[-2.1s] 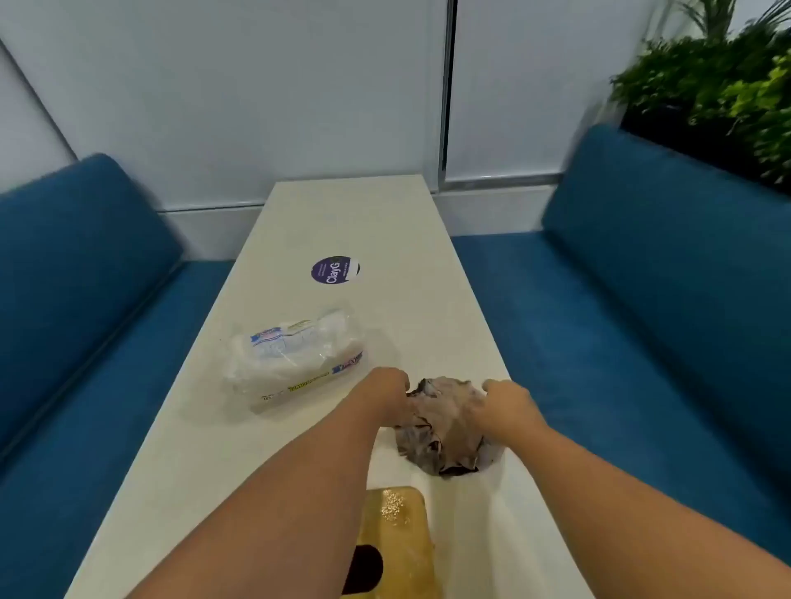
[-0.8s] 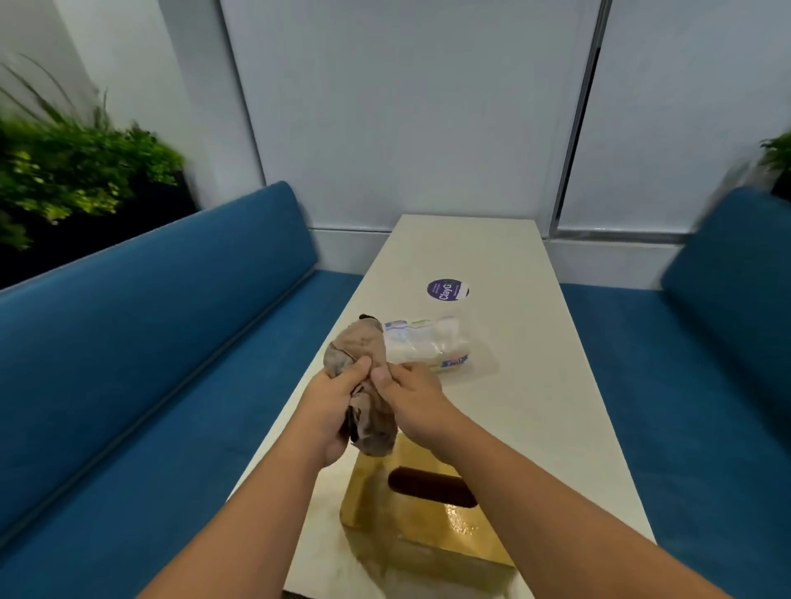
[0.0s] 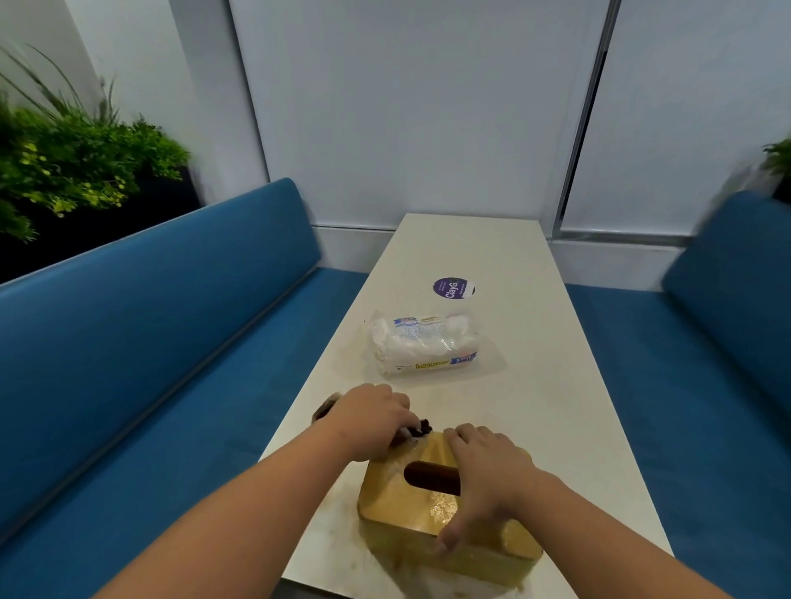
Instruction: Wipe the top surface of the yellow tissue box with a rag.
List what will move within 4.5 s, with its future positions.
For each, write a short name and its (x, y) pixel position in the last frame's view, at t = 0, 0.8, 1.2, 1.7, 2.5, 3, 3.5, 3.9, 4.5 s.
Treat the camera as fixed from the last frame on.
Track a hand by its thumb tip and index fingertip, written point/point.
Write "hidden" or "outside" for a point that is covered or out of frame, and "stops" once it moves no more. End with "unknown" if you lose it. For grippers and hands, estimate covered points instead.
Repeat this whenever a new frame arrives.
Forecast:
gray-brown and black rag: (368, 420) (356, 421) (369, 414) (345, 417) (322, 464) (360, 430) (344, 427) (356, 456) (348, 460)
left hand: (399, 427)/(420, 420) (379, 407)/(410, 389) (399, 426)/(426, 426) (371, 417)/(402, 420) (348, 444)/(392, 440) (394, 431)/(420, 427) (377, 428)/(400, 429) (385, 450)/(414, 450) (378, 425)/(385, 419)

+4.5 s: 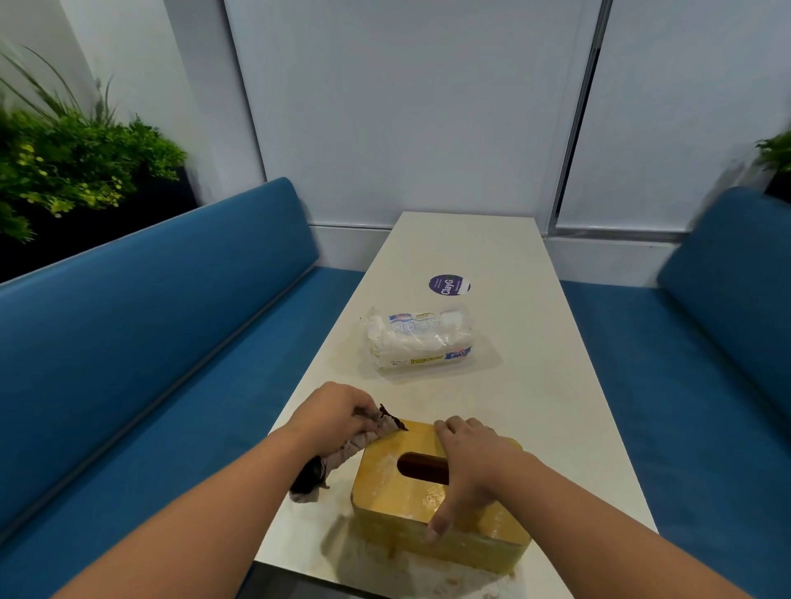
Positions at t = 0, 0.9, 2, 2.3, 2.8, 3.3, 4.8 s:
gray-brown and black rag: (342, 452) (325, 480) (311, 528) (312, 545) (310, 549) (348, 540) (318, 474)
left hand: (371, 417)/(379, 412) (387, 451)/(400, 451) (379, 478)/(387, 472) (384, 492)/(391, 489) (389, 500)/(399, 497) (415, 485)/(427, 480) (376, 435)/(383, 428)

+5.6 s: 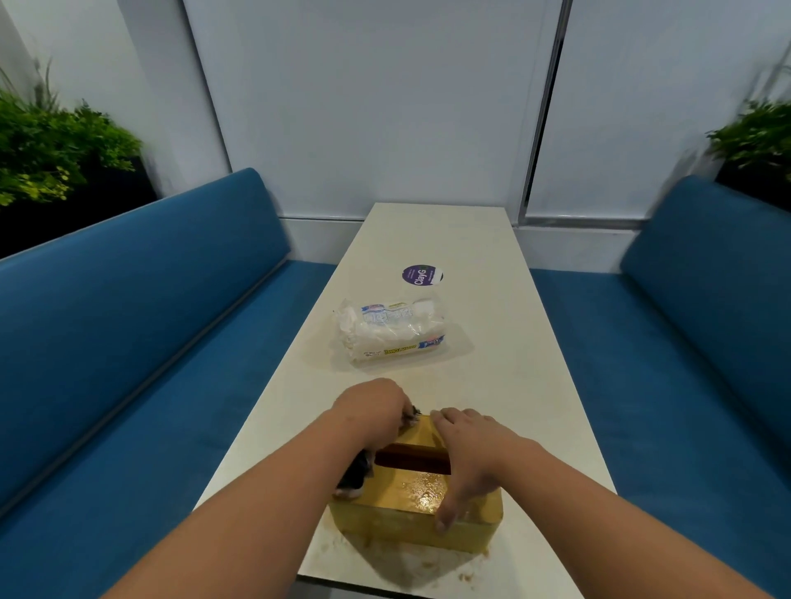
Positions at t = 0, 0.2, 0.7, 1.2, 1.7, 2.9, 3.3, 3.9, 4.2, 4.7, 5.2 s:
gray-brown and black rag: (361, 462) (341, 450) (354, 468) (338, 460) (355, 450) (306, 465) (280, 495) (306, 577) (335, 583) (342, 552) (362, 530)
left hand: (395, 415)/(410, 408) (379, 409)/(393, 401) (401, 428)/(424, 427) (389, 422)/(405, 416) (394, 410)/(411, 405) (367, 411)/(353, 427) (362, 465)/(365, 459) (379, 491)/(389, 484) (399, 489)/(393, 499) (411, 469)/(406, 483) (426, 461)/(416, 476)

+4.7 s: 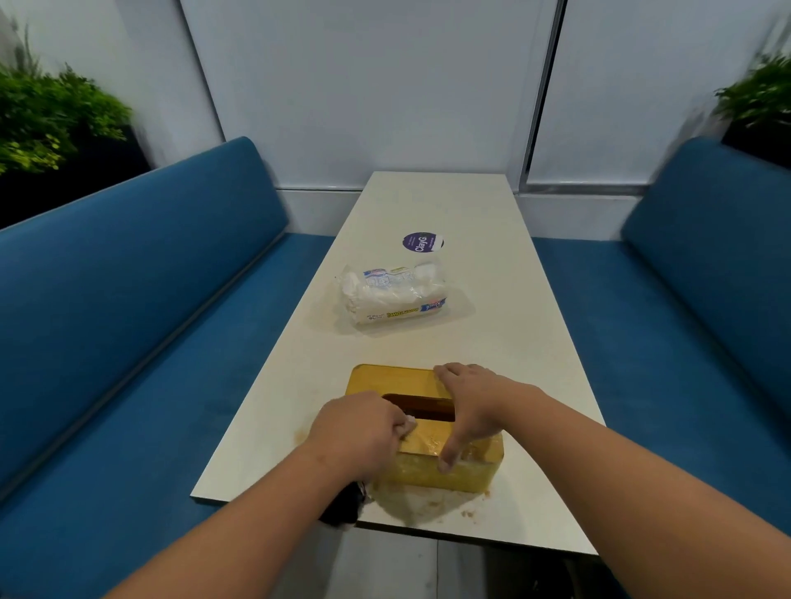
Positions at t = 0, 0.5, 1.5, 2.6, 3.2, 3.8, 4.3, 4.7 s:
gray-brown and black rag: (353, 489) (371, 471) (358, 485) (316, 422) (333, 402) (297, 440) (285, 465) (286, 468)
left hand: (416, 415)/(411, 429) (431, 408)/(421, 423) (435, 440)/(431, 445) (379, 376)/(371, 380) (393, 364)/(381, 371) (375, 407)/(382, 409) (367, 438)/(377, 436) (369, 438)/(380, 435)

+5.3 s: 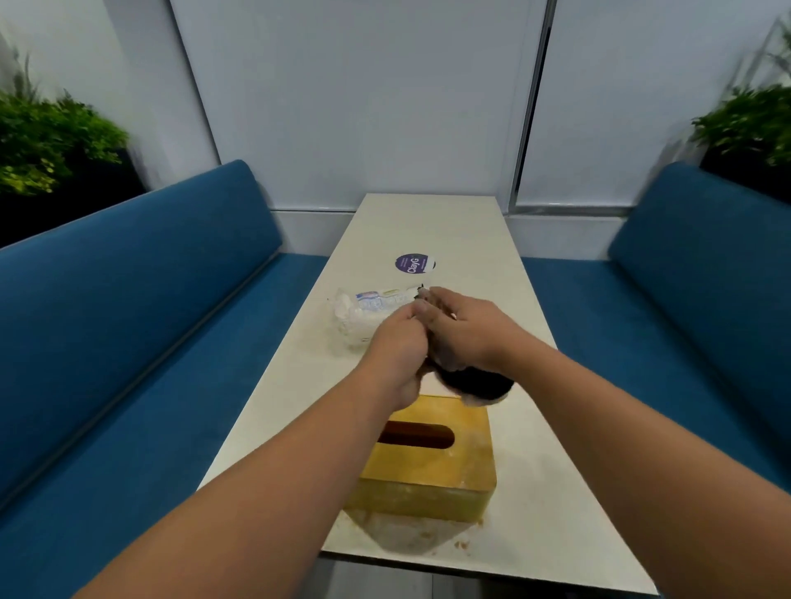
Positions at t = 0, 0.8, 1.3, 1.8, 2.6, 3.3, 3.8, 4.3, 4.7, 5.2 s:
gray-brown and black rag: (460, 368) (480, 402) (473, 406) (476, 412) (491, 412) (489, 422) (513, 424) (502, 420) (508, 444) (518, 448)
left hand: (428, 313)/(447, 305) (406, 492)/(399, 386) stops
right hand: (412, 298)/(415, 297) (448, 385)/(439, 377) (439, 394)/(434, 393) (443, 400)/(437, 398) (454, 395)/(449, 393) (451, 409)/(444, 407) (480, 402)/(471, 399) (463, 410)/(452, 406) (472, 429)/(462, 426) (477, 428)/(471, 423)

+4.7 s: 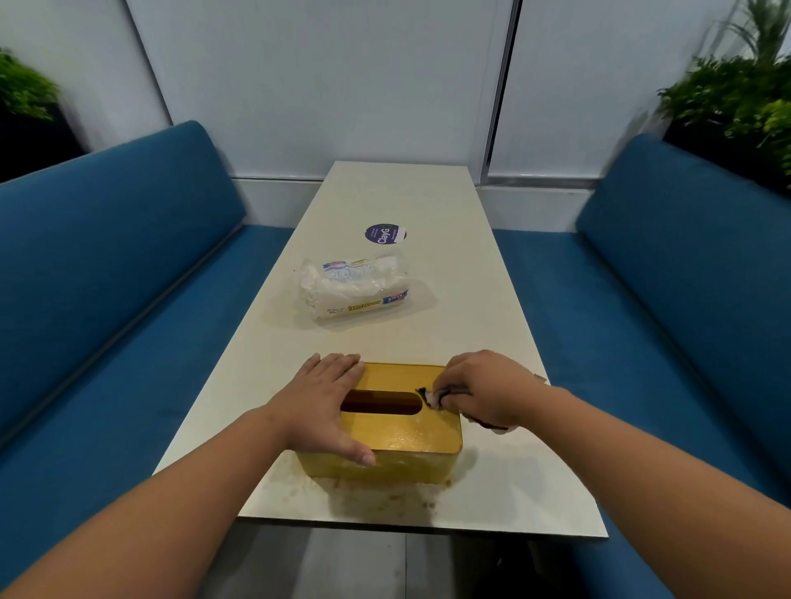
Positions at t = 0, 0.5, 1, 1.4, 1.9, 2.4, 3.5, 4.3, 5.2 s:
gray-brown and black rag: (475, 408) (484, 411) (480, 414) (465, 419) (453, 415) (480, 408) (488, 444) (481, 440) (446, 457)
right hand: (440, 395)/(430, 392) (444, 393)/(438, 389) (440, 395)/(435, 393) (426, 399)/(418, 400) (421, 413)/(408, 410) (446, 400)/(434, 397) (445, 423)/(437, 424) (429, 404)/(430, 406) (389, 433)/(394, 424)

